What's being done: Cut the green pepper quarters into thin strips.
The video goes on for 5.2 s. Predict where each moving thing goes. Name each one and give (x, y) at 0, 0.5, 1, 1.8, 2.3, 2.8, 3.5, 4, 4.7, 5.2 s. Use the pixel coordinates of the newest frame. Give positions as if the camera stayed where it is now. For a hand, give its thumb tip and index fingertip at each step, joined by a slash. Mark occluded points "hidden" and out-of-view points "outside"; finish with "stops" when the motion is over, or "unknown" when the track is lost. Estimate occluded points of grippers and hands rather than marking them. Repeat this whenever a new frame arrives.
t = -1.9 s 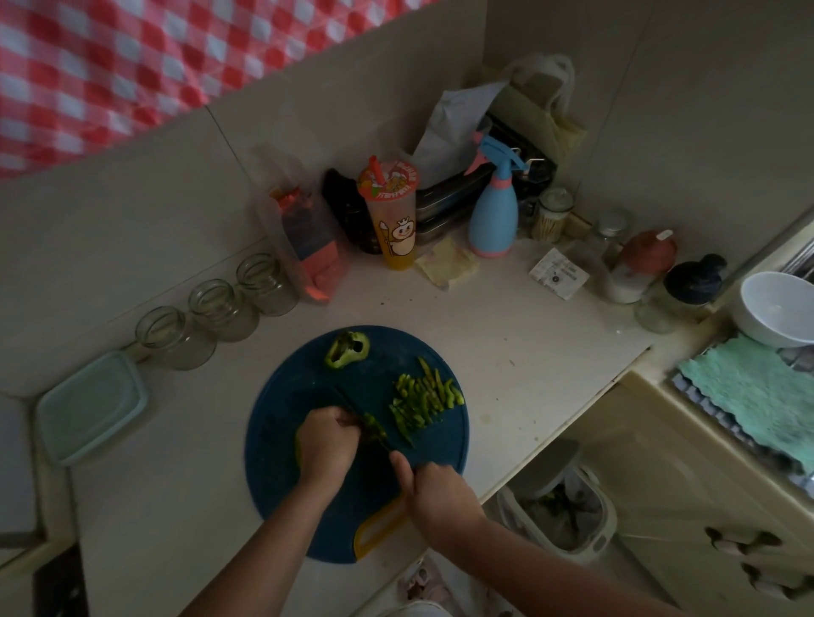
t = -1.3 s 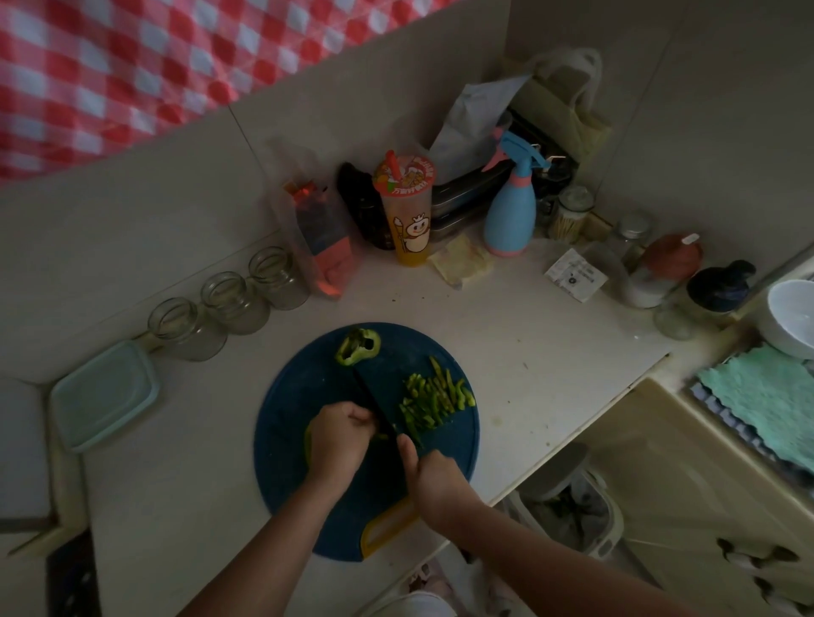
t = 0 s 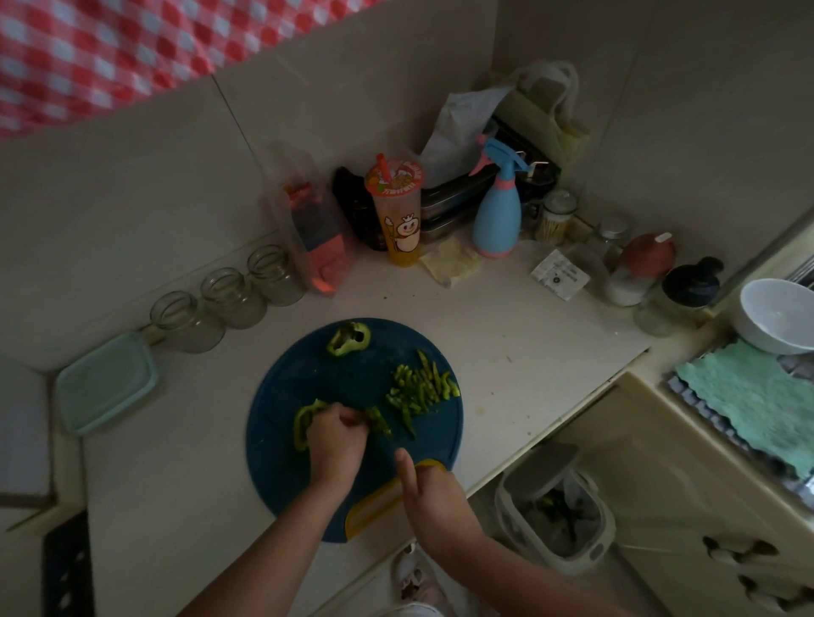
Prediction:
black kitchen knife: (374, 425) (371, 425) (372, 425) (370, 417) (371, 411) (371, 396) (385, 404) (390, 403) (357, 405) (349, 403)
green pepper quarter: (362, 417) (361, 419) (360, 417) (360, 415) (364, 415) (375, 421) (378, 427) (365, 406) hidden hidden
green pepper quarter: (304, 424) (304, 424) (304, 424) (304, 424) (304, 424) (304, 424) (304, 424) (304, 424) (312, 421) (328, 428)
left hand: (362, 419)/(363, 418) (356, 422)/(362, 419) (356, 424)/(364, 426) (357, 425)/(363, 420) (362, 421)/(366, 421) (368, 413)/(372, 416) (374, 421)/(368, 414) (355, 405)/(358, 416) (333, 453)/(305, 389) (350, 448)/(336, 403)
right hand: (395, 450)/(415, 502) (390, 454)/(409, 500) (391, 452)/(412, 495) (390, 445)/(410, 490) (389, 437)/(405, 483) (391, 421)/(408, 467) (408, 428)/(430, 477) (414, 426)/(431, 479) (379, 432)/(404, 481) (374, 428)/(393, 463)

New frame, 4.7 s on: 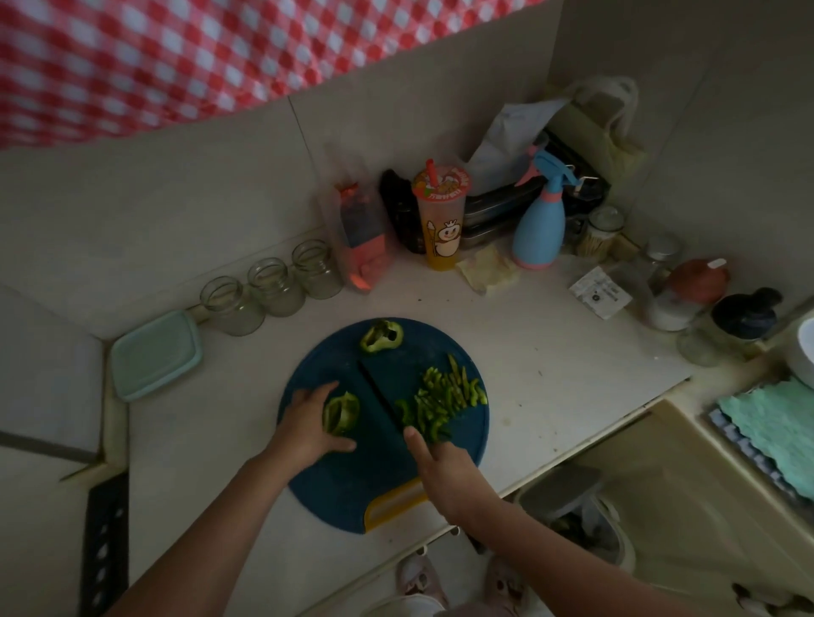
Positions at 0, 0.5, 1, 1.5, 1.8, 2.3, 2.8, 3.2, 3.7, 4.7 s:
black kitchen knife: (387, 402) (379, 399) (377, 422) (385, 425) (379, 435) (375, 426) (375, 417) (371, 406) (384, 436) (371, 432)
green pepper quarter: (341, 412) (357, 421) (375, 439) (359, 412) (360, 419) (364, 423) (362, 418) (364, 422) (360, 427) (358, 432)
left hand: (357, 446)/(335, 381) (375, 443)/(364, 398) (370, 424)/(365, 419) (378, 424)/(363, 398) (384, 439)/(364, 411) (381, 439)/(367, 421) (380, 435)/(364, 417) (385, 439)/(366, 403) (377, 449)/(359, 407) (381, 455)/(365, 435)
right hand: (406, 431)/(427, 482) (401, 426)/(417, 463) (397, 449)/(422, 494) (402, 446)/(427, 495) (397, 451)/(423, 498) (398, 453)/(424, 492) (390, 444)/(412, 486) (382, 426)/(398, 473) (399, 453)/(417, 493) (392, 455)/(414, 502)

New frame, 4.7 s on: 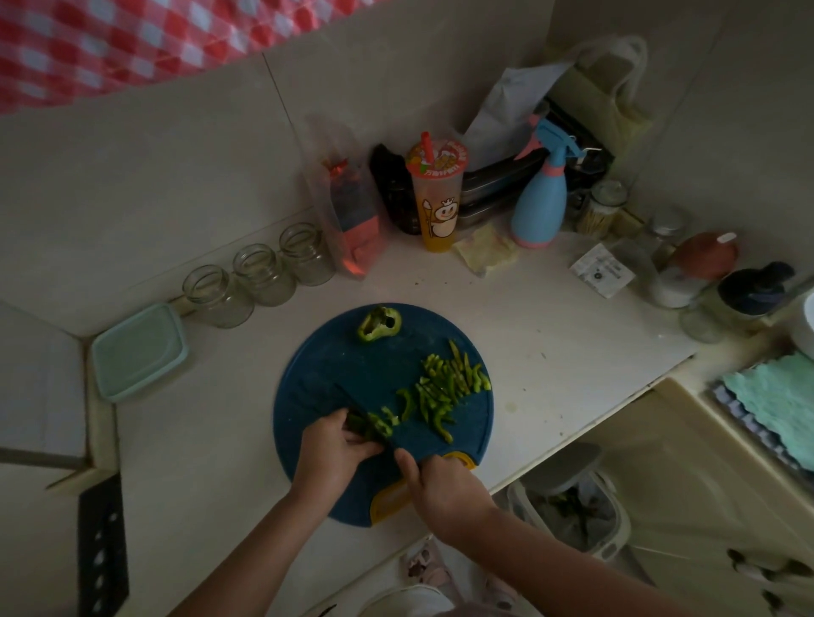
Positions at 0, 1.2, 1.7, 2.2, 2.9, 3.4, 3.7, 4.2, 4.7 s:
black kitchen knife: (374, 425) (394, 404) (390, 435) (386, 439) (363, 421) (357, 395) (370, 395) (367, 421) (361, 418)
left hand: (385, 447)/(367, 427) (386, 454)/(367, 409) (383, 451)/(364, 414) (383, 445)/(366, 428) (385, 446)/(365, 436) (375, 444)/(362, 416) (375, 440)/(356, 407) (380, 434)/(364, 420) (377, 433)/(362, 429)
right hand: (397, 448)/(421, 494) (415, 437)/(433, 483) (409, 452)/(443, 503) (404, 458)/(437, 506) (389, 447)/(419, 492) (374, 413)/(393, 461) (394, 420)/(423, 468) (389, 448)/(420, 493) (385, 447)/(413, 495)

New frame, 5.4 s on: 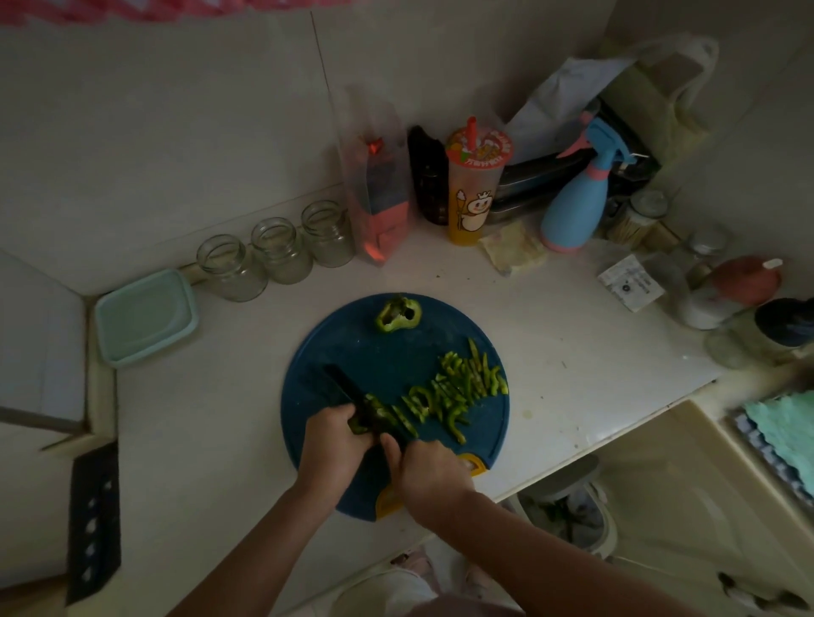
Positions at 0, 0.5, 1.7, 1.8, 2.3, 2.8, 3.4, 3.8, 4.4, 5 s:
black kitchen knife: (357, 401) (389, 389) (370, 426) (369, 424) (369, 427) (368, 422) (379, 390) (374, 426) (365, 430) (360, 425)
left hand: (376, 434)/(371, 432) (385, 438)/(370, 399) (375, 437)/(366, 423) (373, 437)/(366, 422) (369, 440)/(361, 424) (375, 439)/(358, 416) (377, 436)/(360, 420) stops
right hand: (380, 430)/(403, 476) (412, 416)/(430, 463) (402, 460)/(431, 505) (400, 459)/(428, 503) (397, 457)/(429, 504) (392, 447)/(419, 496) (401, 416)/(418, 466) (399, 451)/(433, 499) (396, 460)/(430, 501) (387, 449)/(420, 494)

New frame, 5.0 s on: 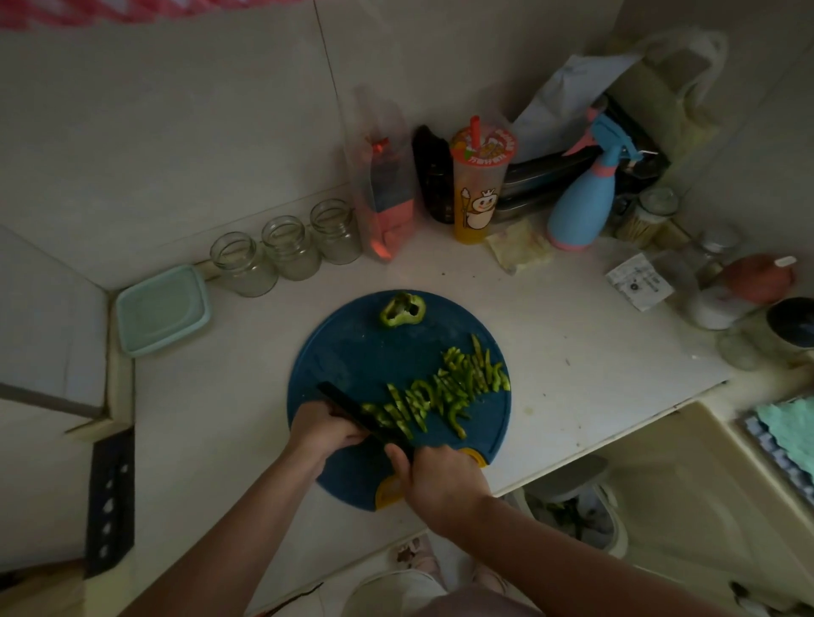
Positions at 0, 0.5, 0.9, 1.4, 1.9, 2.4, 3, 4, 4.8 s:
black kitchen knife: (360, 416) (360, 396) (382, 397) (366, 417) (363, 416) (378, 383) (375, 409) (368, 406) (357, 406)
green pepper quarter: (356, 425) (365, 416) (367, 417) (367, 418) (364, 429) (379, 423) (381, 423) (376, 417) (370, 424)
right hand: (386, 440)/(417, 485) (380, 413)/(400, 459) (409, 427)/(426, 477) (395, 447)/(418, 496) (388, 444)/(414, 490) (398, 409)/(411, 457) (402, 437)/(428, 485) (392, 431)/(408, 476) (384, 435)/(409, 482)

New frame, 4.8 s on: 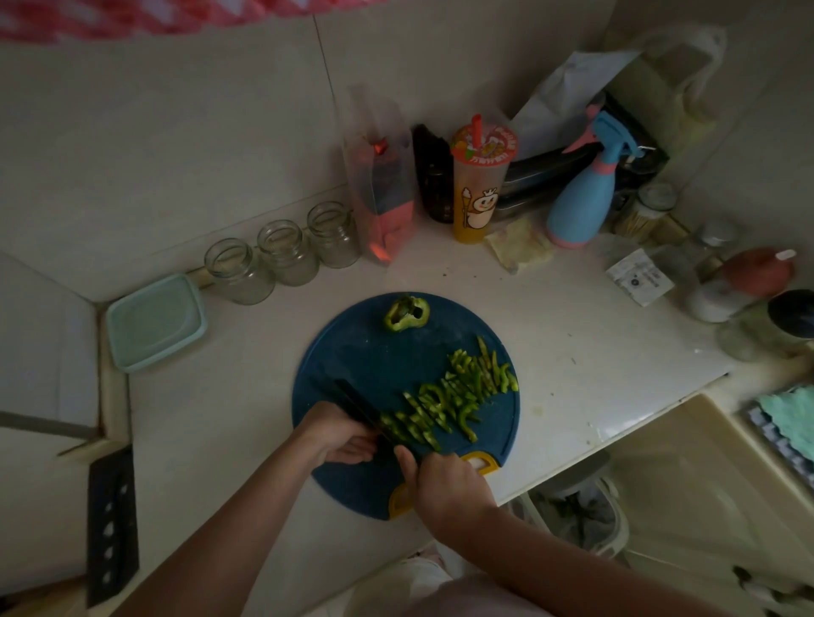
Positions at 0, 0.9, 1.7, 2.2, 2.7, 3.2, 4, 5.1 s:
black kitchen knife: (368, 415) (423, 388) (482, 386) (514, 350) (466, 383) (416, 430) (384, 428) (382, 406)
hollow green pepper piece: (407, 313) (407, 313) (407, 313) (419, 310) (376, 369) (368, 410) (366, 428) (364, 432)
pile of green pepper strips: (458, 391) (473, 381) (467, 392) stops
left hand: (380, 431)/(375, 439) (398, 422)/(390, 427) (459, 345)/(465, 346) (426, 318)/(433, 293) (367, 360)/(371, 350) (384, 438)/(363, 383) (387, 439)/(358, 407) (385, 443)/(367, 406)
right hand: (397, 444)/(425, 491) (447, 397)/(459, 453) (487, 392)/(522, 402) (523, 380)/(562, 418) (471, 417)/(504, 457) (421, 453)/(453, 494) (411, 465)/(435, 509) (403, 429)/(410, 471)

